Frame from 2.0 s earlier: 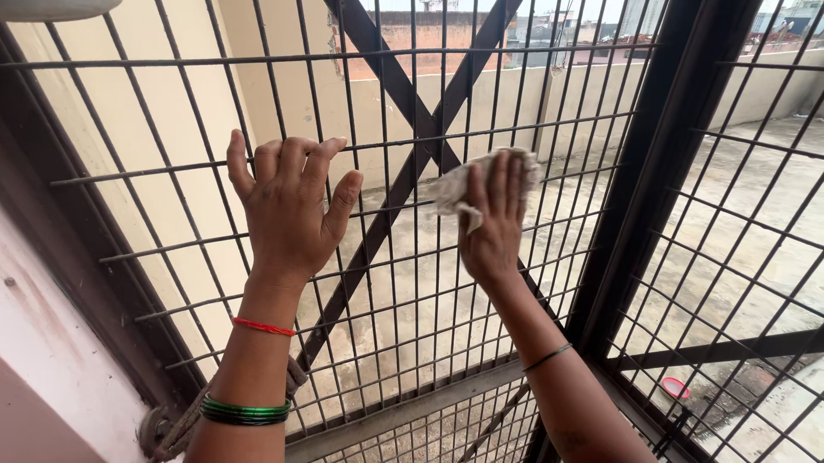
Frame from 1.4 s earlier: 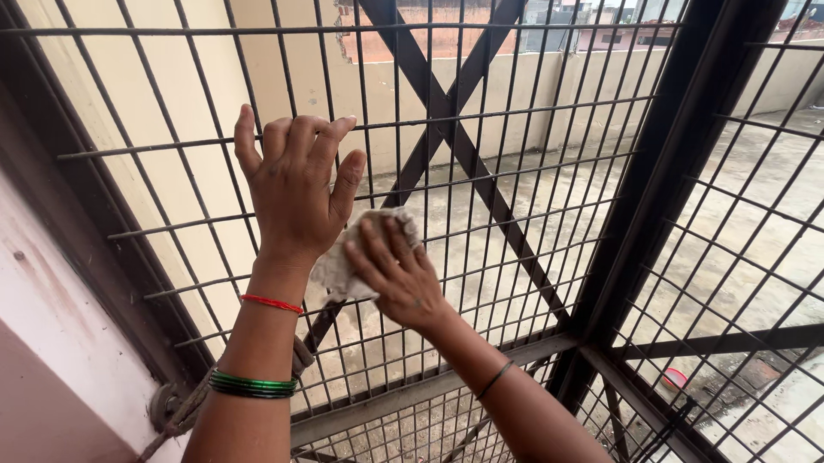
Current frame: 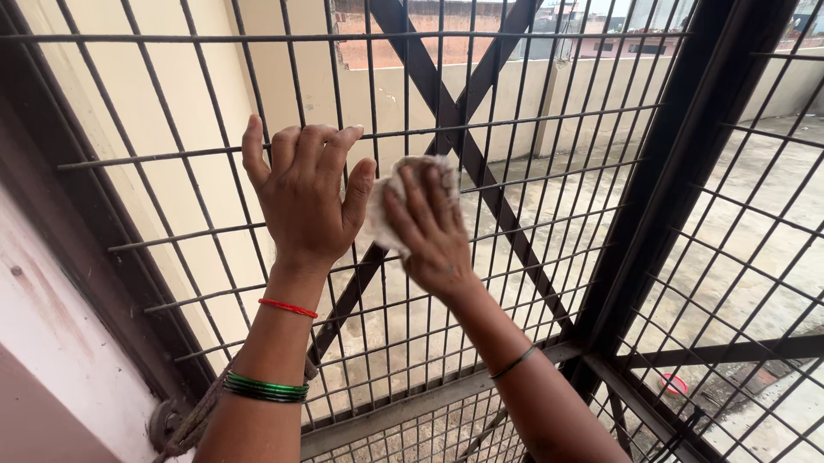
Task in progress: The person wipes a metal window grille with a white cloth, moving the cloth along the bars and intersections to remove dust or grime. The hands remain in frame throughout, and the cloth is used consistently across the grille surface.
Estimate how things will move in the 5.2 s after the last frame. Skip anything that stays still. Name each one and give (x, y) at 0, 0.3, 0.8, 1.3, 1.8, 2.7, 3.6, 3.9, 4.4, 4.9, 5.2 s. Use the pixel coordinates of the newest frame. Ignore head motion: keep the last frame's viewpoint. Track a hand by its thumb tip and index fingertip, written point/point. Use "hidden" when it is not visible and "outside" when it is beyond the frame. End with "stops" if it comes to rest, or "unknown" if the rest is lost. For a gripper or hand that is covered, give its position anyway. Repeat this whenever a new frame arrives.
white cleaning cloth: (412, 202) (546, 144) (435, 219) (389, 252) (487, 281) (381, 252) (402, 194) (434, 172) (383, 186) (401, 160) (367, 186)
left hand: (371, 154)/(356, 130) (376, 155)/(352, 130) (370, 160)/(353, 133) (374, 160)/(357, 134) (376, 156)/(353, 137) (374, 156)/(352, 133) (367, 164)/(356, 135) (374, 166)/(351, 133) stops
right hand: (407, 223)/(393, 184) (512, 154)/(555, 125) (408, 238)/(410, 200) (346, 293)/(348, 256) (452, 301)/(466, 267) (398, 267)/(407, 235) (362, 201)/(384, 155) (378, 215)/(409, 161) (320, 234)/(316, 187) (405, 168)/(405, 141) (355, 204)/(344, 169)

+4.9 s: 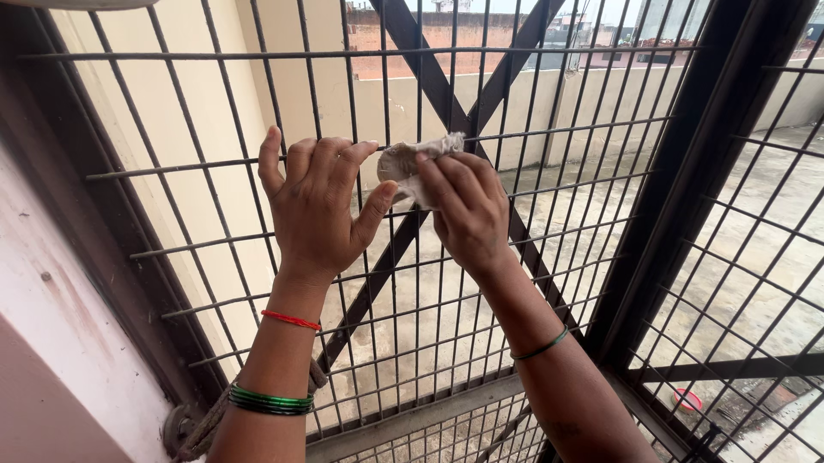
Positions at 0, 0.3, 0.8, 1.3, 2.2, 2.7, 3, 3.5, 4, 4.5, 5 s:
white cleaning cloth: (418, 170) (385, 195) (417, 205) (428, 244) (509, 170) (477, 275) (474, 302) (411, 261) (375, 200) (383, 253) (322, 146)
left hand: (399, 179)/(372, 144) (394, 177)/(370, 144) (395, 179)/(371, 145) (396, 177)/(372, 145) (397, 176)/(371, 143) (404, 179)/(373, 142) (415, 254)/(392, 209) (389, 268)/(399, 229) (416, 225)/(427, 177) (411, 261)/(423, 226) (319, 140)/(271, 81)
right hand: (422, 178)/(423, 151) (371, 213)/(362, 178) (419, 207)/(415, 182) (427, 258)/(412, 238) (491, 193)/(484, 176) (463, 301)/(450, 282) (487, 311)/(476, 286) (485, 293)/(437, 279) (483, 135)/(507, 85) (492, 130)/(504, 89) (495, 129)/(504, 89)

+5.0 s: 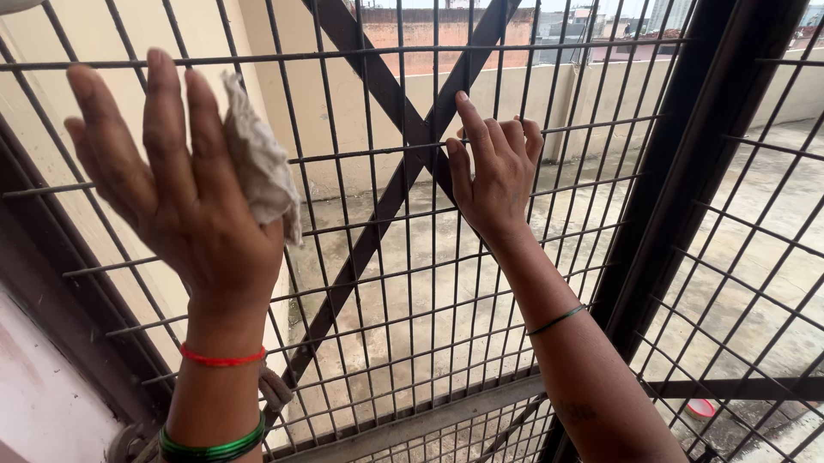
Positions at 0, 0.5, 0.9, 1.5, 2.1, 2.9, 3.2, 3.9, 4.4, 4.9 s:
white cleaning cloth: (260, 161) (357, 323) (320, 157) (362, 126) (297, 141) (356, 146) (400, 325) (377, 334) (329, 286) (322, 141)
left hand: (258, 154)/(197, 95) (375, 334)/(378, 303) (353, 195)/(354, 143) (394, 176)/(392, 122) (330, 184)/(326, 134) (379, 190)/(377, 138) (403, 350)/(416, 314) (381, 356)/(392, 316) (352, 315)/(353, 273) (364, 195)/(351, 140)

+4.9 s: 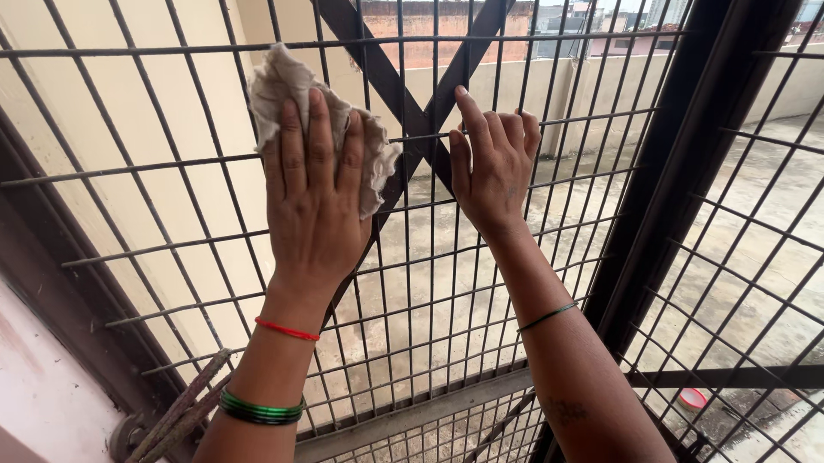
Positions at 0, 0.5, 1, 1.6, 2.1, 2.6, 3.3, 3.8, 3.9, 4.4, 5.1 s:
white cleaning cloth: (319, 131) (399, 296) (407, 261) (355, 127) (391, 309) (426, 371) (384, 126) (400, 216) (401, 245) (398, 222) (404, 171)
left hand: (361, 186)/(348, 130) (414, 313)/(405, 267) (418, 273)/(423, 235) (386, 174)/(391, 119) (397, 347)/(394, 300) (450, 416)/(453, 367) (342, 229)/(307, 170) (316, 199)/(281, 147) (313, 198)/(282, 149) stops
right hand: (458, 126)/(462, 90) (457, 126)/(464, 88) (459, 128)/(464, 90) (459, 127)/(466, 89) (458, 139)/(471, 96) (451, 321)/(408, 312) (412, 154)/(399, 106) (382, 250)/(351, 236) (394, 284)/(365, 267) (380, 277)/(369, 245) (416, 168)/(411, 158)

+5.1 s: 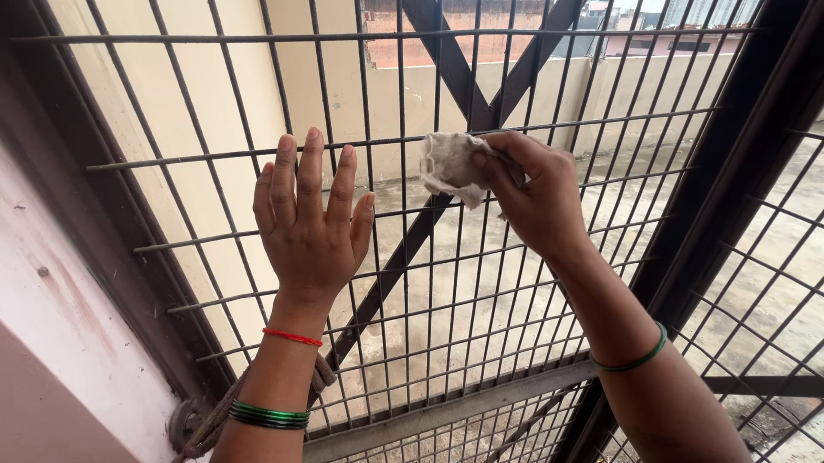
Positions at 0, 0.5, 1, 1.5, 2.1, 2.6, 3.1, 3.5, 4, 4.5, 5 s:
white cleaning cloth: (463, 167) (458, 156) (490, 80) (471, 107) (398, 291) (407, 227) (405, 150) (385, 289) (383, 301) (403, 259) (458, 209)
left hand: (370, 193)/(350, 148) (367, 192)/(351, 149) (371, 193)/(355, 157) (368, 191)/(354, 166) (368, 198)/(352, 167) (363, 200)/(348, 165) (364, 204)/(346, 154) (369, 201)/(351, 159) (366, 191)/(353, 170) (369, 193)/(356, 170) (371, 195)/(360, 172)
right hand: (477, 165)/(471, 154) (437, 192)/(440, 172) (444, 143)/(459, 90) (463, 145)/(453, 89) (404, 329)/(376, 306) (378, 278)/(350, 259) (380, 208)/(368, 165) (391, 310)/(366, 290) (387, 329)/(368, 305) (371, 281)/(361, 253) (456, 246)/(448, 213)

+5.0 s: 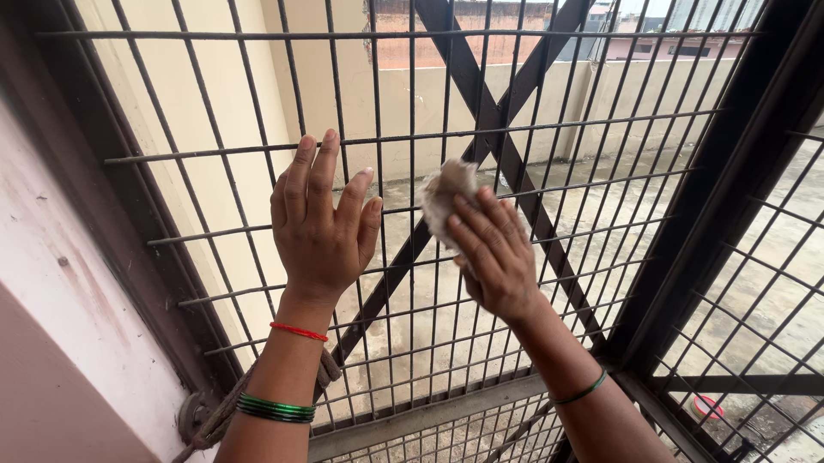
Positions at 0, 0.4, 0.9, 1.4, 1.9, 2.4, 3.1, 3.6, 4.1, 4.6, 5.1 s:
white cleaning cloth: (460, 210) (418, 254) (505, 186) (496, 180) (416, 249) (401, 261) (422, 220) (463, 151) (420, 225) (406, 216) (490, 147)
right hand: (458, 246)/(449, 214) (397, 290)/(378, 277) (464, 230)/(467, 195) (464, 234)/(467, 195) (409, 291)/(399, 258) (379, 308)/(363, 280) (395, 270)/(386, 237) (470, 198)/(475, 155) (401, 262)/(388, 229) (377, 259)/(372, 218) (483, 186)/(493, 141)

